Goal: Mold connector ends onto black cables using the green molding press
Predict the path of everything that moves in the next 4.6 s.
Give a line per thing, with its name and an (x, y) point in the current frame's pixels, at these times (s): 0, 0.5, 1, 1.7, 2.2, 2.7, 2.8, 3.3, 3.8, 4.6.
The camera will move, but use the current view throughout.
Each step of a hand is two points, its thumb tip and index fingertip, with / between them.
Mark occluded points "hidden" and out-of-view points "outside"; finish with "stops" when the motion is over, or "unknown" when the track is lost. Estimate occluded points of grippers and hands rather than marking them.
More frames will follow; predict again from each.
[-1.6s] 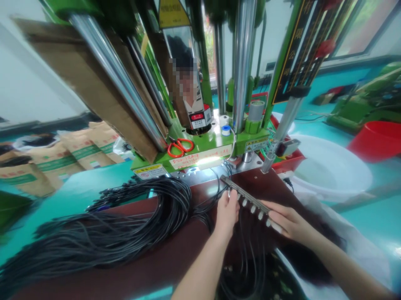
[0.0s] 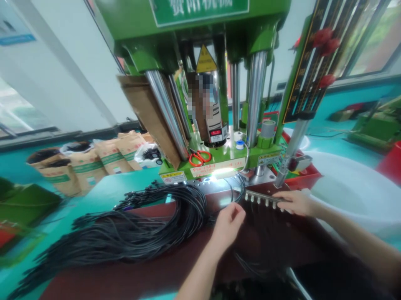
metal connector fixture bar: (264, 197) (239, 195) (241, 195) stops
small bunch of black cables: (258, 242) (249, 235) (250, 233) (251, 235) stops
left hand: (242, 212)/(242, 217) (224, 199)/(224, 203) (228, 205)/(230, 207) stops
right hand: (277, 204)/(272, 201) (253, 191)/(246, 190) (254, 183)/(250, 185) stops

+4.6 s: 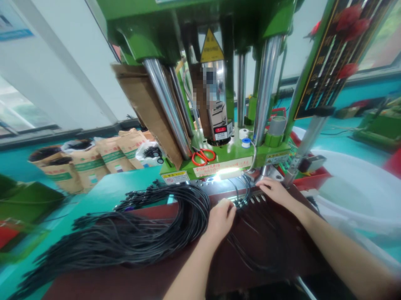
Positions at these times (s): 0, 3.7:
left hand: (234, 207)/(234, 210) (242, 175)/(246, 177)
right hand: (261, 185)/(257, 187) (243, 151)/(242, 156)

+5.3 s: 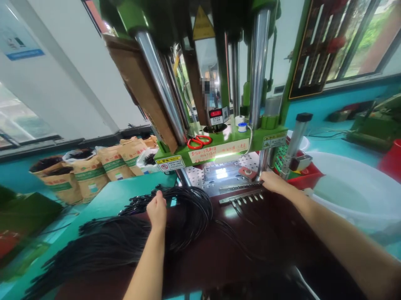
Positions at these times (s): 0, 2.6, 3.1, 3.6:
metal connector fixture bar: (241, 197) (231, 171) (227, 172) (228, 170)
small bunch of black cables: (257, 233) (242, 200) stops
left hand: (162, 193)/(166, 206) (217, 168)/(218, 168) (212, 173)/(214, 172) (218, 167)/(218, 168)

